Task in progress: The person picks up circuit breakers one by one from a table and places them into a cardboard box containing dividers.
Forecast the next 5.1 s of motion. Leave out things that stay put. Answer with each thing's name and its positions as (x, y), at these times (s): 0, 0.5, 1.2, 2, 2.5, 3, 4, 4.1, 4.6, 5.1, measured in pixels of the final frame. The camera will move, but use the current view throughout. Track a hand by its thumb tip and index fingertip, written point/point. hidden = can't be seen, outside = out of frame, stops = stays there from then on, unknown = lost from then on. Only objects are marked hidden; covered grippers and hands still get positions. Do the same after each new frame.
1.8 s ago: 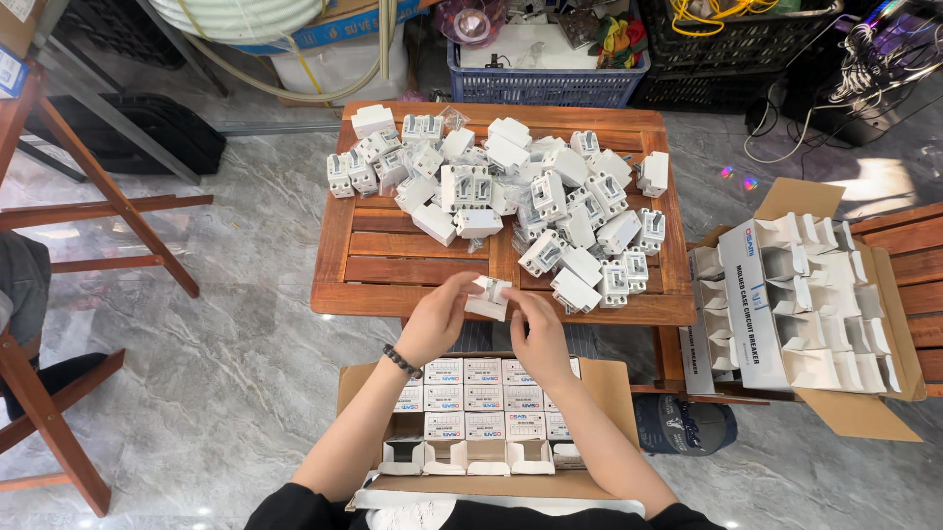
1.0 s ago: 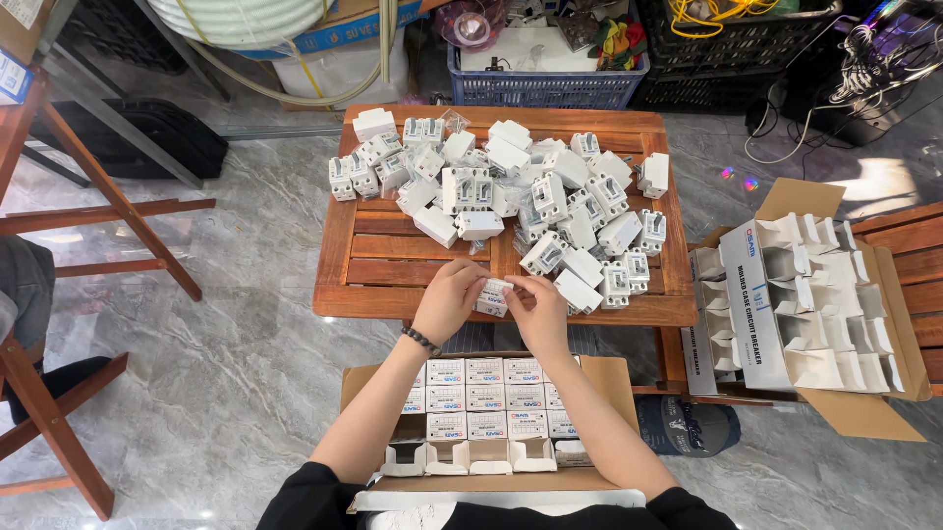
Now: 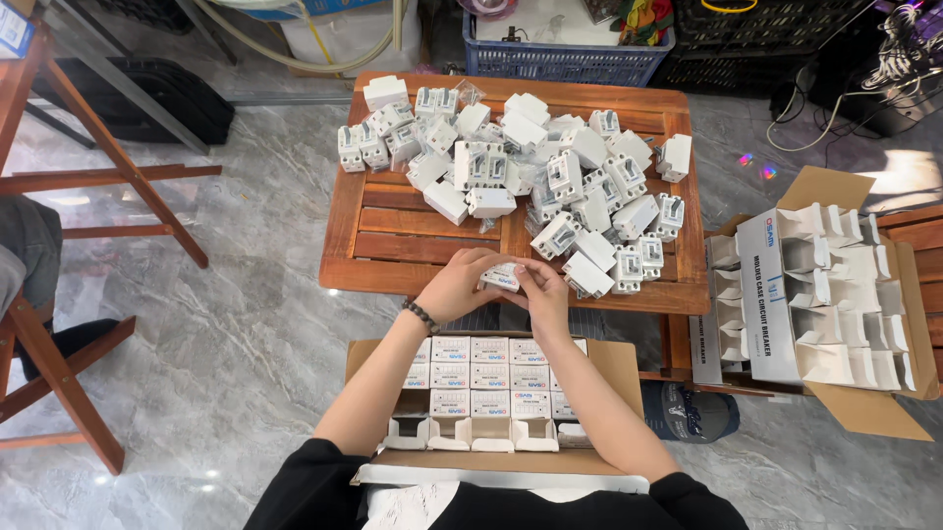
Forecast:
small white printed product box: (502, 278) (454, 309) (403, 403) (417, 411) (408, 413) stops
small white box with open flaps: (407, 433) (407, 433) (407, 433) (407, 433) (414, 440) (408, 430) (508, 281) (517, 266) (518, 257) (518, 255)
left hand: (501, 283)/(510, 257) (446, 325)/(436, 288) (400, 406)/(407, 367) (403, 402)/(406, 407) (407, 453)/(408, 438) (412, 415)/(418, 399) (497, 290)/(495, 259) (500, 274)/(501, 241) (503, 271)/(497, 240) (474, 250)/(476, 218)
right hand: (518, 267)/(516, 260) (475, 320)/(490, 276) (429, 423)/(427, 364) (432, 420)/(425, 362) (431, 421)/(424, 363) (456, 431)/(433, 357) (515, 294)/(524, 259) (524, 279)/(532, 243) (530, 270)/(534, 264) (536, 281)/(543, 269)

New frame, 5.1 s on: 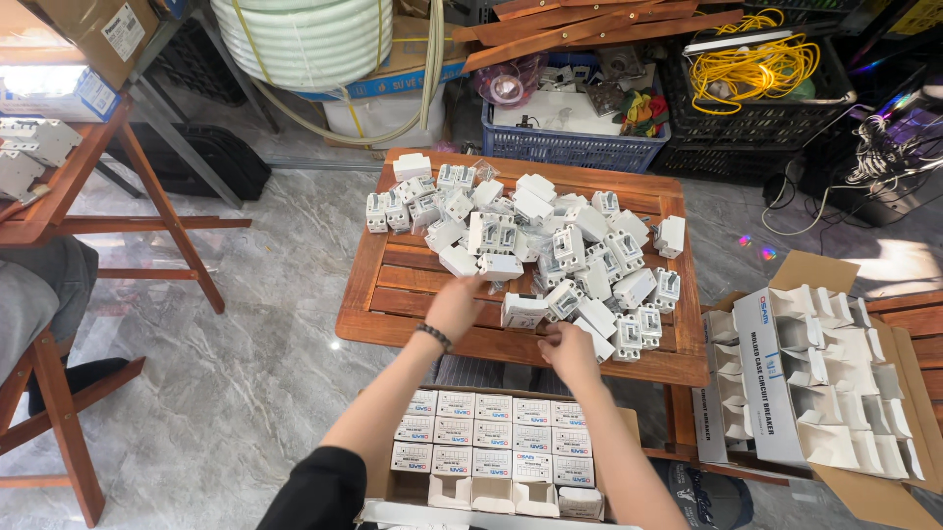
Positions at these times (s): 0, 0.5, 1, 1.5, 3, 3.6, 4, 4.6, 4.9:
white circuit breaker: (500, 266) (504, 268) (499, 271) (526, 272) (539, 326) (569, 341) (549, 335) (549, 336) (565, 344)
left hand: (483, 306)/(488, 277) (484, 267)/(494, 257) (474, 278)/(484, 264) (508, 285)/(512, 270) (563, 338)/(530, 303) (542, 334)/(563, 322) (553, 339)/(546, 318) (533, 326)/(546, 319) (548, 343)/(568, 322)
right hand: (541, 340)/(548, 329) (527, 365)/(544, 350) (523, 359)/(529, 342) (568, 323)/(575, 292) (571, 368)/(556, 304) (553, 331)/(573, 326) (578, 339)/(557, 323) (551, 350)/(550, 319) (549, 334)/(566, 331)

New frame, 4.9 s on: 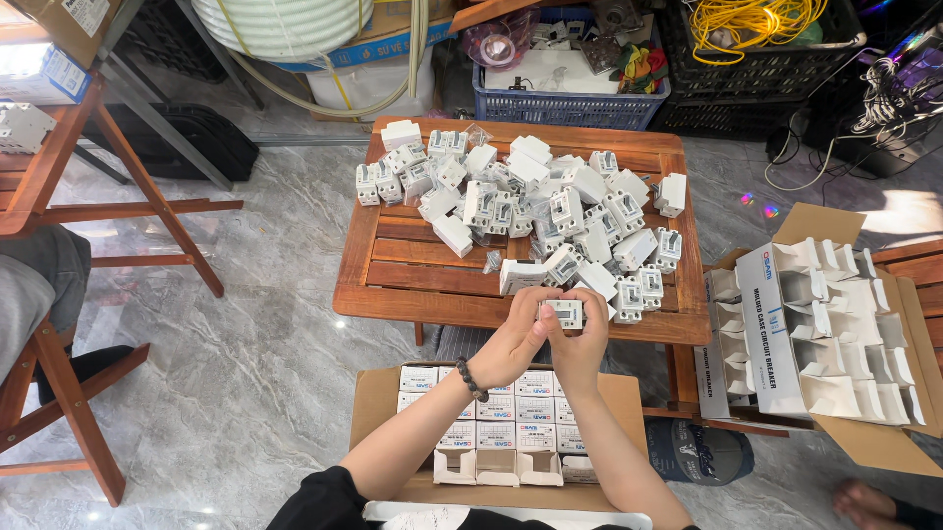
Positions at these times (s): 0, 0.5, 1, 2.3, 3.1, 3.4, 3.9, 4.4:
white circuit breaker: (561, 314) (555, 314) (525, 311) (552, 304) (552, 311) (545, 303) (538, 300) (535, 301)
left hand: (544, 313)/(564, 291) (550, 316)/(561, 293) (523, 295)/(521, 293) (537, 309)/(531, 295) (548, 329)/(539, 293) (542, 322)/(527, 290) (540, 319)/(512, 289) (539, 319)/(512, 292)
right hand: (545, 304)/(563, 300) (582, 303)/(558, 301) (541, 328)/(539, 277) (579, 303)/(568, 281) (612, 306)/(577, 297) (578, 307)/(575, 286) (575, 303)/(567, 279) (570, 311)/(554, 285)

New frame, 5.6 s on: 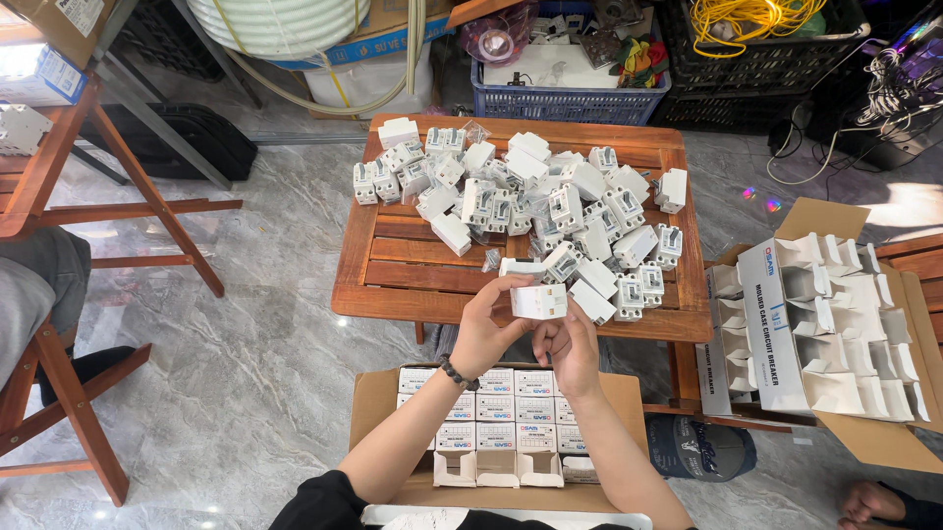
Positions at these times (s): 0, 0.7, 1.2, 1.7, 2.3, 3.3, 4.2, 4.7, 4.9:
right hand: (567, 312)/(541, 300) (569, 316)/(578, 295) (573, 304)/(567, 297) (559, 305)/(545, 302) (555, 308)/(542, 303) (566, 305)/(553, 302) (595, 301)/(573, 294) (584, 304)/(573, 319) (584, 304)/(575, 325)

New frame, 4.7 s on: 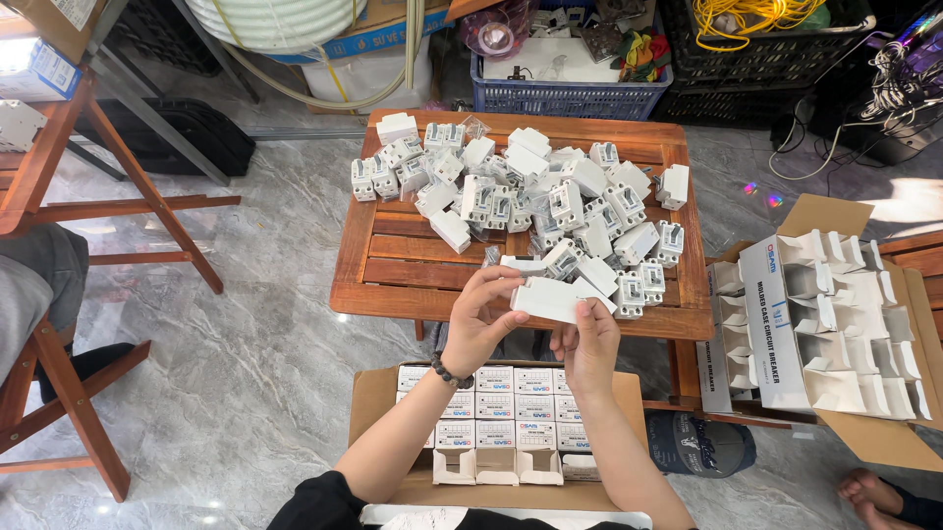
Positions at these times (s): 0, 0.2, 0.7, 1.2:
white circuit breaker: (551, 299) (552, 301) (526, 278) (500, 259)
left hand: (526, 311)/(521, 281) (527, 310)/(522, 281) (507, 295)/(498, 280) (483, 277)/(469, 266)
right hand: (585, 302)/(573, 318) (585, 302)/(575, 323) (569, 282)/(557, 263) (523, 290)/(526, 280)

